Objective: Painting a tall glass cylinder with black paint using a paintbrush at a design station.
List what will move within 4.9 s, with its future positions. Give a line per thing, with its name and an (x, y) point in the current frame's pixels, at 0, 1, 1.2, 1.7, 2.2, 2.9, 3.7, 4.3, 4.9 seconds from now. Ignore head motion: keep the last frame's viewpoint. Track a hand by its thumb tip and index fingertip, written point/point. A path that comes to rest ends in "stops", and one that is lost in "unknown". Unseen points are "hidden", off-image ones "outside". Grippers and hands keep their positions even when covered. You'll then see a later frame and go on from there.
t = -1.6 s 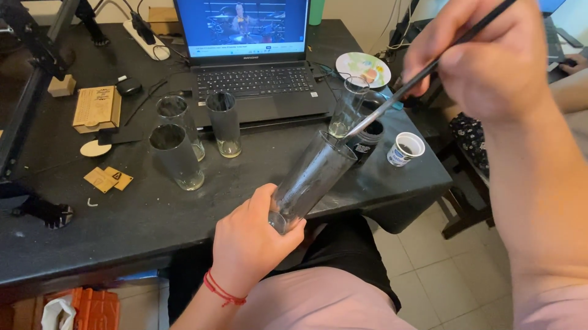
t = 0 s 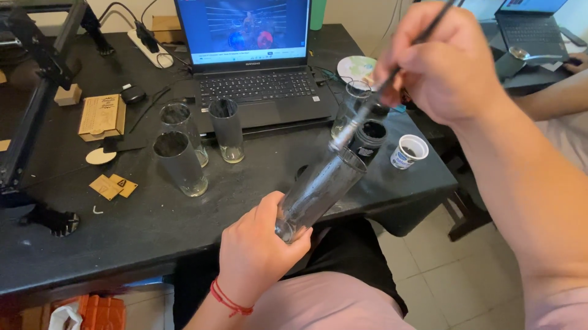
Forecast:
tall glass coated in black paint: (319, 194) (259, 201) (226, 190) (168, 213) outside (252, 177) (236, 167) (230, 159) (222, 153)
black-handled paintbrush: (397, 72) (424, 187) (369, 203) (330, 164) (321, 167) (330, 163) stops
left hand: (302, 233)/(281, 206) (276, 244)/(251, 210) (258, 240)/(239, 211) (158, 287)/(213, 244) outside/(65, 305) (273, 203)/(251, 194) (258, 226)/(242, 206) (277, 211)/(250, 186) (270, 203)/(244, 181)
right hand: (406, 56)/(403, 55) (457, 213)/(451, 210) (377, 215)/(370, 213) (331, 185)/(328, 170) (321, 190)/(319, 176) (323, 186)/(324, 170) (327, 181)/(327, 168) stops

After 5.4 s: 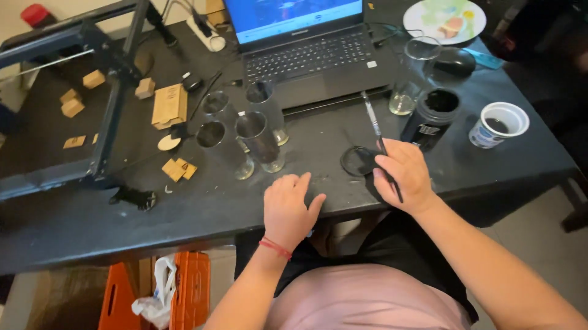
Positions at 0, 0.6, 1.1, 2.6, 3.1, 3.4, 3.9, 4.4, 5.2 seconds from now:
tall clear glass: (413, 76) (413, 76) (402, 79) (335, 115) (337, 115) (339, 117) (336, 115) (346, 120) (351, 116)
black-handled paintbrush: (382, 147) (392, 154) (390, 162) (488, 65) (452, 74) (447, 79) (493, 58) (551, 58) (415, 116)
left hand: (323, 194)/(306, 174) (399, 102)/(385, 68) (405, 100)/(393, 68) (339, 125)/(342, 107) (338, 129)/(342, 107) (338, 131)/(344, 109) (340, 126)/(344, 107) (348, 122)/(354, 112) (345, 140)/(359, 116)
right hand: (374, 166)/(374, 158) (391, 175)/(388, 171) (385, 185)/(385, 177) (474, 68)/(476, 71) (437, 83)/(441, 86) (433, 89)/(435, 93) (521, 30)/(521, 46) (582, 40)/(573, 55) (410, 119)/(416, 112)

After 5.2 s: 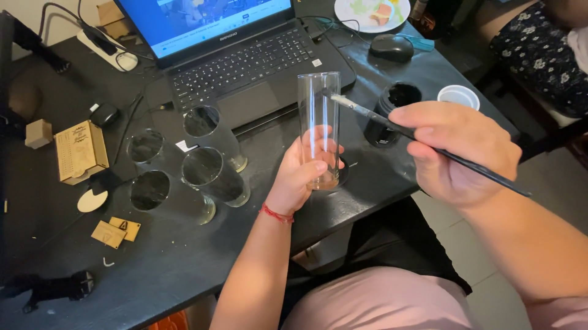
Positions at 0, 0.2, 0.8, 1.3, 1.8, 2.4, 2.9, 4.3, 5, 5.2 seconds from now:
tall clear glass: (320, 131) (318, 131) (317, 132) (316, 138) (313, 146) (310, 149) (313, 148) (317, 148) (321, 147) (323, 147)
black-handled paintbrush: (423, 140) (416, 137) (422, 165) (419, 183) (467, 138) (445, 105) (445, 156) (460, 120) (452, 131) (454, 177)
left hand: (325, 164)/(330, 131) (324, 166)/(330, 131) (319, 168)/(333, 135) (312, 175)/(339, 156) (295, 179)/(339, 154) (287, 182)/(337, 161) (291, 181)/(340, 157) (293, 177)/(340, 163) (298, 180)/(345, 163) (298, 179)/(344, 165)
right hand: (418, 145)/(421, 134) (410, 142)/(411, 132) (419, 167)/(418, 158) (417, 186)/(415, 173) (466, 135)/(438, 128) (467, 106)/(469, 97) (493, 177)/(484, 157) (469, 132)/(460, 121) (463, 141)/(446, 133) (436, 180)/(426, 162)

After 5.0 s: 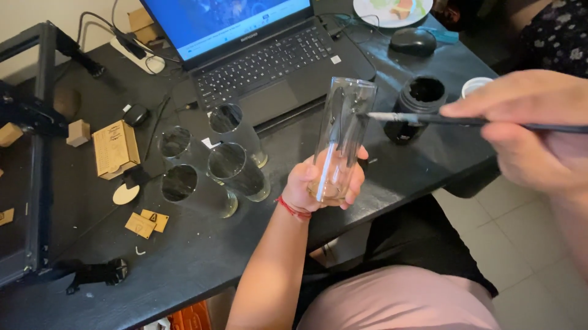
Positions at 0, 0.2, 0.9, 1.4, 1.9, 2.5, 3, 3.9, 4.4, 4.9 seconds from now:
tall clear glass: (342, 141) (343, 141) (351, 148) (354, 144) (357, 141) (359, 141) (355, 139) (363, 138) (363, 136) (368, 129)
black-handled paintbrush: (478, 122) (480, 167) (509, 91) (506, 157) (504, 138) (503, 171) (500, 132) (507, 114) (504, 118) (509, 169)
left hand: (319, 174)/(366, 157) (319, 172)/(364, 159) (328, 179)/(371, 164) (345, 180)/(366, 161) (350, 178)/(358, 162) (354, 176)/(361, 158) (348, 177)/(355, 165) (362, 176)/(364, 155) (363, 174)/(363, 158) (365, 181)/(365, 159)
right hand: (490, 131)/(472, 123) (461, 171)/(450, 153) (538, 97)/(529, 88) (478, 157)/(466, 140) (473, 146)/(472, 130) (464, 172)/(451, 155) (467, 142)/(463, 132) (470, 125)/(475, 113) (497, 122)/(489, 106) (465, 166)/(459, 149)

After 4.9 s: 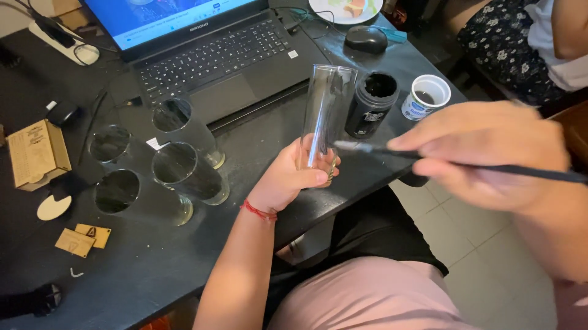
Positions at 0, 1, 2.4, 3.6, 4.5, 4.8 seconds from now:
tall clear glass: (327, 126) (324, 130) (311, 131) (309, 140) (316, 141) (309, 132)
black-handled paintbrush: (459, 162) (484, 71) (460, 167) (488, 104) (505, 80) (470, 184)
left hand: (326, 178)/(325, 156) (318, 183)/(327, 162) (295, 187)/(331, 158) (278, 194)/(324, 178) (287, 192)/(330, 177) (277, 186)/(320, 175)
right hand: (421, 160)/(414, 143) (446, 77)/(448, 57) (452, 163)/(439, 149) (505, 97)/(496, 85) (506, 92)/(487, 81) (464, 191)/(438, 159)

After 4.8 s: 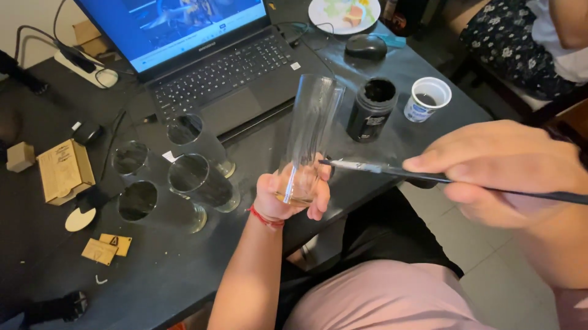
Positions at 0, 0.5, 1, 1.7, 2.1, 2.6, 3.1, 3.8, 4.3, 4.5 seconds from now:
tall clear glass: (310, 140) (308, 142) (302, 145) (303, 148) (300, 147) (300, 151) (295, 130) (274, 119) (281, 121) (282, 125)
black-handled paintbrush: (455, 180) (439, 141) (467, 104) (472, 96) (460, 101) (487, 98) (479, 181) (468, 158) (458, 138) (429, 104)
left hand: (281, 192)/(322, 180) (281, 193)/(319, 190) (270, 193)/(312, 190) (265, 193)/(310, 195) (263, 193)/(308, 194) (264, 194)/(307, 191) (321, 177)/(316, 136) (299, 167)/(302, 148) (299, 170)/(306, 157) (284, 170)/(305, 155)
right hand: (450, 187)/(425, 158) (423, 147)/(415, 135) (445, 106)/(429, 102) (462, 105)/(444, 91) (469, 124)/(460, 109) (552, 124)/(529, 106) (521, 216)/(508, 199) unknown

